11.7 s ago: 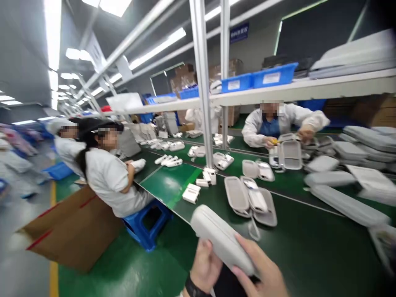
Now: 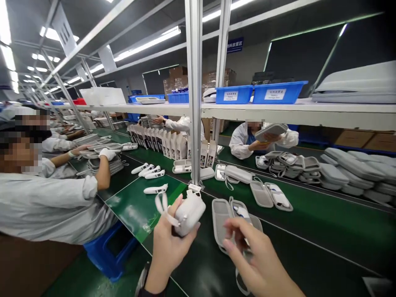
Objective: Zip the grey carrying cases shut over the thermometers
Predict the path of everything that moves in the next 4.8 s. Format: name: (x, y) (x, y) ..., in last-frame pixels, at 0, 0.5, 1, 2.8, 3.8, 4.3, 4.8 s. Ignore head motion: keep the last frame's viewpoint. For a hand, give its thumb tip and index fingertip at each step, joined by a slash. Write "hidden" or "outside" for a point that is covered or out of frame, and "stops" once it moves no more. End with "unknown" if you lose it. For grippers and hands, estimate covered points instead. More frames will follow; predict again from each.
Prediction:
grey zippered carrying case: (189, 214) (220, 221) (230, 215) (316, 210) hidden hidden hidden
grey zippered carrying case: (231, 218) (231, 218) (231, 218) (231, 218) hidden hidden outside
left hand: (194, 224)/(181, 199) (211, 230)/(218, 208) (235, 229)/(227, 201) (254, 226)/(253, 219) unknown
right hand: (225, 240)/(223, 231) (233, 229)/(235, 231) (254, 245)/(252, 234) (351, 237)/(327, 230) unknown

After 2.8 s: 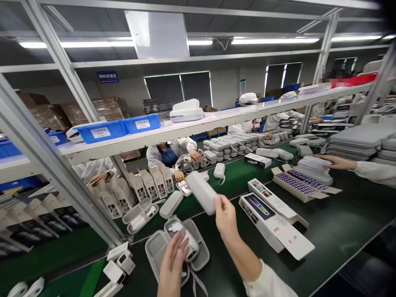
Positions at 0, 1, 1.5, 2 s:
grey zippered carrying case: (173, 245) hidden hidden outside

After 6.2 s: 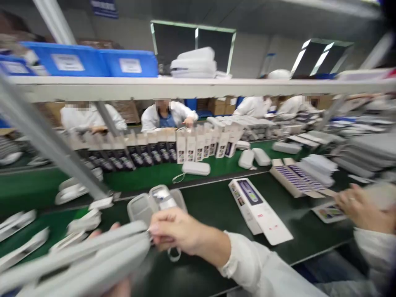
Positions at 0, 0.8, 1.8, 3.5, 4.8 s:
grey zippered carrying case: (84, 262) (158, 252) (186, 170) hidden hidden
grey zippered carrying case: (153, 203) (153, 203) (153, 203) hidden outside
left hand: (70, 270)/(99, 232) (172, 262)/(157, 245) (130, 245)/(129, 242) unknown
right hand: (145, 233)/(147, 245) (162, 237)/(179, 248) (185, 167)/(189, 163) (139, 254)/(124, 232) (144, 232)/(155, 247)

